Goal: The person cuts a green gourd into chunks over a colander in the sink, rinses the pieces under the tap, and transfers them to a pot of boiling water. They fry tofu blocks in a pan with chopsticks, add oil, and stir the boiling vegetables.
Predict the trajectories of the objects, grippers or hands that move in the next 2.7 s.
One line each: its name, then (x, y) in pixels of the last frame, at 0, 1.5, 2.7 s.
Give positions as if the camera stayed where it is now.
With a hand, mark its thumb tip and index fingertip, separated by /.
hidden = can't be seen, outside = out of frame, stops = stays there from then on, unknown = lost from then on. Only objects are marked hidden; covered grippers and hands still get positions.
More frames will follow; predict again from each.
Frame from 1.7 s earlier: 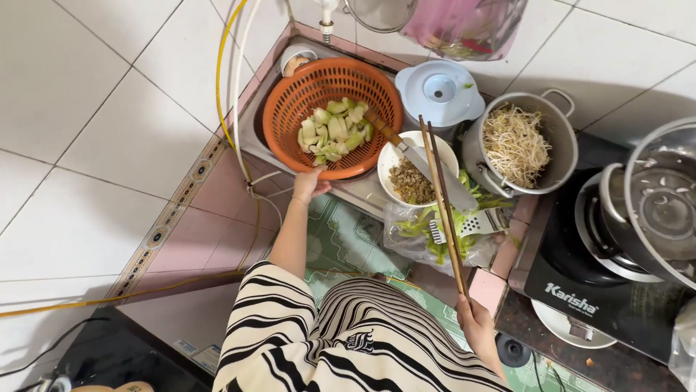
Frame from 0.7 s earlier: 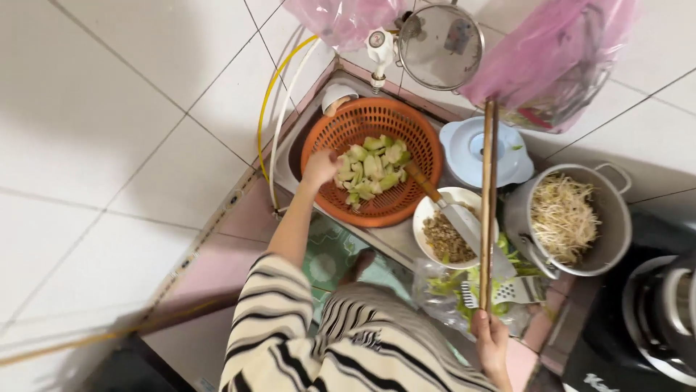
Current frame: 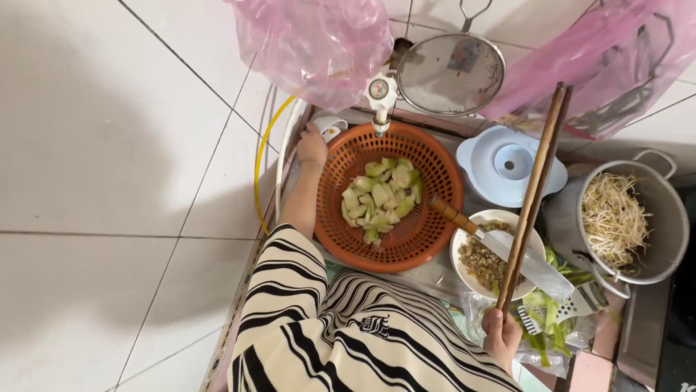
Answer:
orange plastic colander: (386, 197) (379, 192) (366, 191)
pair of long wooden chopsticks: (532, 201) (526, 203) (496, 202)
green gourd chunks: (382, 196) (382, 196) (350, 197)
left hand: (317, 136)/(306, 123) (324, 210)/(322, 208) (313, 209)/(308, 213)

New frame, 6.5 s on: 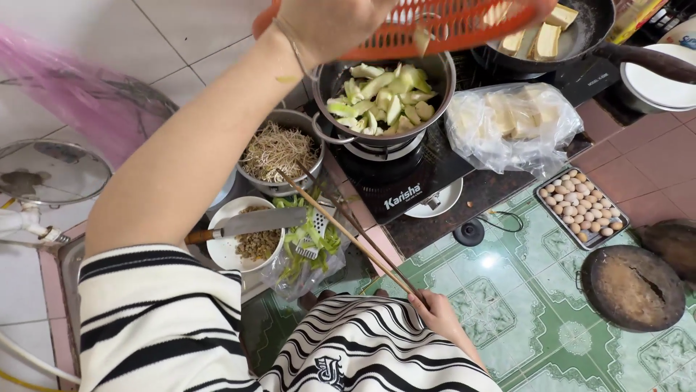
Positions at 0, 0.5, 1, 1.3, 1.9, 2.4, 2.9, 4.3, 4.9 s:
orange plastic colander: hidden hidden hidden (134, 315) (92, 338) (144, 299) (139, 286) stops
pair of long wooden chopsticks: (357, 237) (362, 240) (337, 251) (318, 262) (316, 268) (317, 259) (264, 257) (254, 244) (322, 156)
right hand: (410, 294)/(415, 303) (416, 297)/(422, 307) (402, 285)/(407, 288) (384, 277)/(394, 279) (379, 282)/(392, 285) (377, 283)/(391, 288) (353, 304)/(356, 309) (444, 214)/(434, 222) (502, 372)/(495, 379)

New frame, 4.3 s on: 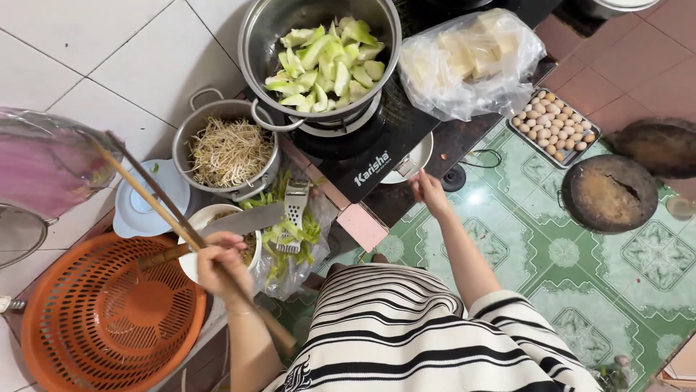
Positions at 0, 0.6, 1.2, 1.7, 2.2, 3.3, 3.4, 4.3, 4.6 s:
pair of long wooden chopsticks: (196, 242) (224, 142) (354, 48) outside outside (353, 7) (332, 23) (320, 8) outside
left hand: (231, 246)/(229, 250) (229, 118)/(239, 106) (373, 25)/(370, 21) outside outside outside outside outside outside
right hand: (420, 173)/(412, 184) (503, 319)/(498, 326) (525, 233)/(523, 238) (553, 142)/(548, 147) (580, 91)/(578, 95) outside outside outside outside

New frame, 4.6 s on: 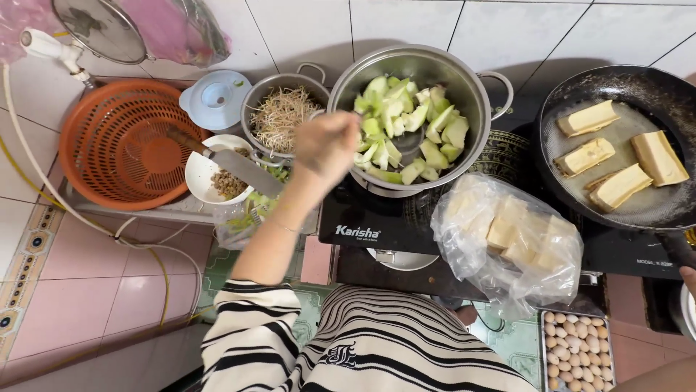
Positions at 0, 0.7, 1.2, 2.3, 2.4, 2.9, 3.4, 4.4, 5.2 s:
pair of long wooden chopsticks: (339, 133) (340, 128) (370, 154) (295, 156) (297, 138) (306, 131) (345, 154) (316, 110) (315, 164)
left hand: (359, 122)/(358, 132) (365, 110)/(367, 116) (401, 145)/(400, 147) (378, 145)/(367, 158) (373, 144)/(365, 151) (340, 104)/(333, 118) (391, 136)/(389, 145) (369, 115)/(367, 126) (372, 131)/(373, 125)
right hand: (672, 272)/(673, 285) (660, 279)/(672, 303) (659, 278)/(674, 301) (660, 276)/(673, 293) (657, 275)/(672, 293) (659, 272)/(668, 289) (658, 268)/(675, 291) (649, 273)/(669, 302) (650, 279)/(668, 311)

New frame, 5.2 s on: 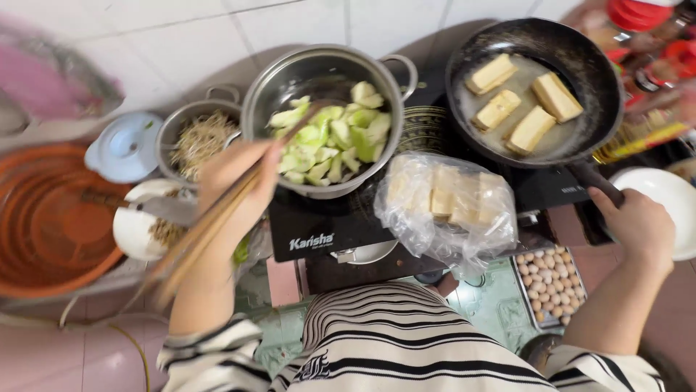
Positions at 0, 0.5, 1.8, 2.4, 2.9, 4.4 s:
pair of long wooden chopsticks: (234, 205) (313, 257) (412, 291) (411, 307) (420, 349) (433, 166)
empty white bowl: (658, 210) (658, 210) outside (681, 297) (564, 243) (513, 216)
stainless steel bowl: (649, 199) (649, 199) (649, 199) (649, 199) (649, 199) (682, 198)
left hand: (280, 151)/(279, 145) (327, 300)/(332, 283) (606, 331)/(601, 318) (613, 326)/(597, 311) (613, 362)/(594, 345) (526, 197)/(530, 186)
right hand: (593, 191)/(617, 213) (630, 237)/(645, 243) outside (663, 321)/(646, 320) (564, 256)/(555, 261) outside/(693, 240)

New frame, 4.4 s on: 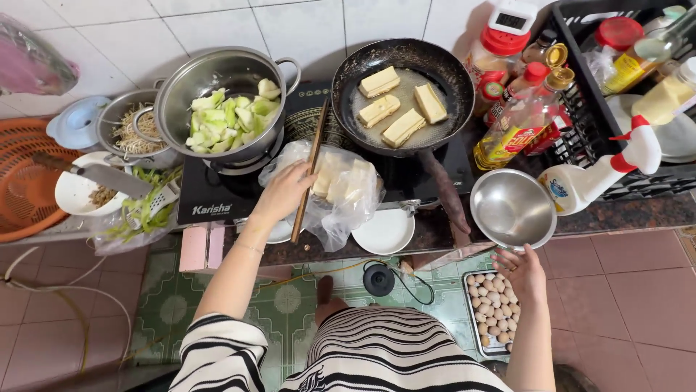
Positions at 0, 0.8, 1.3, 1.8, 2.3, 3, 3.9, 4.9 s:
pair of long wooden chopsticks: (311, 171) (268, 147) (268, 147) hidden hidden hidden hidden hidden
stainless steel bowl: (512, 209) (441, 200) (198, 346) outside outside outside outside outside
left hand: (307, 185)/(314, 177) (191, 328)/(189, 320) outside outside outside outside outside outside
right hand: (527, 247)/(513, 248) (468, 206)/(458, 201) (254, 311)/(267, 312) outside outside outside outside outside

